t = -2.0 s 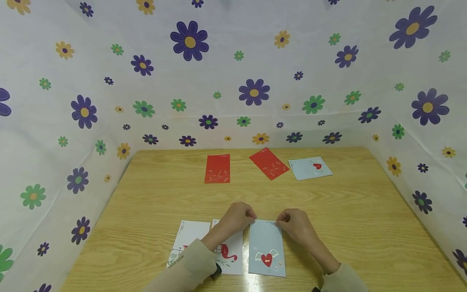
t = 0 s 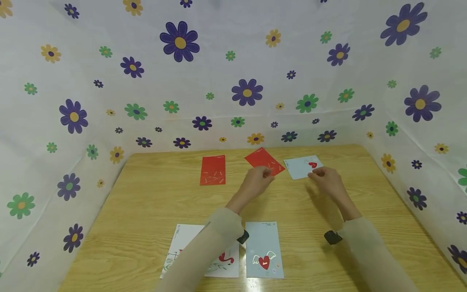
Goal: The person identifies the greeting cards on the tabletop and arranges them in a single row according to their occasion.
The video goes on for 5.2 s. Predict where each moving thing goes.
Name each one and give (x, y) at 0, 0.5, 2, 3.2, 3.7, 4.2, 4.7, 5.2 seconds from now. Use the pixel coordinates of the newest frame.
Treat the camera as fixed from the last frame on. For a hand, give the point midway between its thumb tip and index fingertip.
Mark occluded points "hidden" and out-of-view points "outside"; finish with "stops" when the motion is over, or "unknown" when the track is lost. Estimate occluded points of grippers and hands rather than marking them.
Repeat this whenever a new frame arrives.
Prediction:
light blue winged heart card: (304, 166) (299, 167) (306, 182) (302, 187) (303, 197) (304, 209) (305, 226) (305, 239)
left hand: (273, 174) (281, 176) (288, 183) (284, 170) (285, 175) (286, 184) (287, 198) (288, 210)
right hand: (310, 173) (306, 165) (292, 168) (306, 164) (311, 173) (313, 183) (314, 198) (313, 211)

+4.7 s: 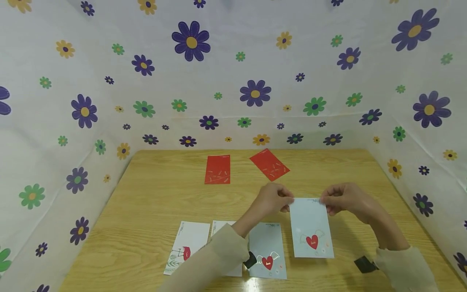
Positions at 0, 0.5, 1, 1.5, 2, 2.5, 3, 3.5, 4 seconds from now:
light blue winged heart card: (311, 227) (310, 241) (310, 246) (307, 248) stops
left hand: (292, 199) (293, 211) (293, 217) (290, 218) (288, 219) stops
right hand: (319, 200) (318, 213) (318, 219) (315, 223) (314, 223) stops

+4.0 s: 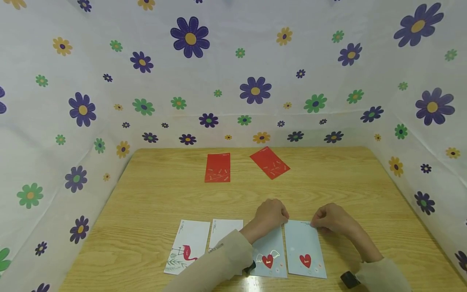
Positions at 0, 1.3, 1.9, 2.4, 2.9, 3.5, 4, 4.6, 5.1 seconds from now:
left hand: (286, 217) (277, 203) (248, 179) (217, 157) (202, 149) (203, 151) (208, 154) (213, 160) (213, 160)
right hand: (312, 222) (308, 209) (293, 183) (268, 160) (252, 150) (240, 151) (233, 153) (228, 159) (227, 162)

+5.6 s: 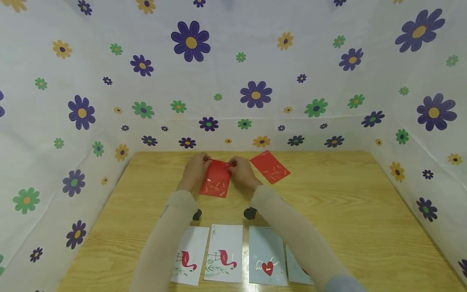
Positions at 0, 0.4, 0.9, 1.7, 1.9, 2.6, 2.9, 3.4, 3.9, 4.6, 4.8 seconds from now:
red card with gold pattern: (217, 178) (224, 170) (236, 164) (268, 179) (275, 183) (300, 205) (313, 218) (331, 234) (347, 246) (347, 254) (345, 256)
left hand: (213, 161) (218, 152) (229, 148) (257, 159) (264, 163) (287, 181) (299, 191) (314, 206) (326, 215) (323, 221) (321, 223)
right hand: (229, 166) (237, 155) (252, 150) (284, 159) (292, 164) (315, 182) (326, 192) (341, 207) (353, 217) (352, 227) (351, 229)

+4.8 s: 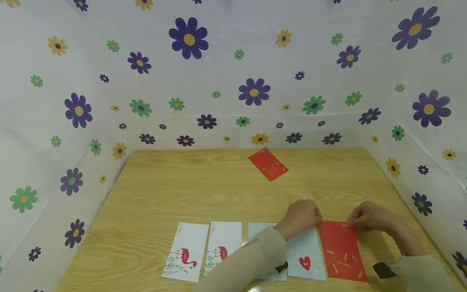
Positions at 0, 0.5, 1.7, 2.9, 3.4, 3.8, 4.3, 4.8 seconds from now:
red card with gold pattern: (342, 251) (341, 250) (344, 253) (353, 259) stops
left hand: (319, 219) (316, 220) (315, 220) (266, 173) (247, 153) (244, 149) (244, 152) (251, 158)
right hand: (348, 225) (344, 224) (344, 225) (321, 196) (303, 168) (288, 149) (273, 146) (265, 153)

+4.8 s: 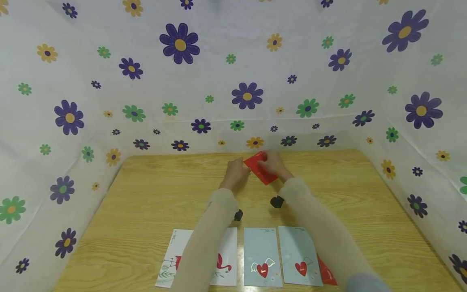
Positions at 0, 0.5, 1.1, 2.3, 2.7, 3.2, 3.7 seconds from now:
red card with gold pattern: (261, 168) (260, 173) (260, 180) (280, 192) (291, 204) (310, 217) (338, 230)
left hand: (246, 162) (250, 166) (246, 168) (266, 169) (274, 180) (290, 191) (314, 201)
right hand: (260, 157) (260, 161) (261, 162) (286, 169) (295, 177) (314, 190) (341, 199)

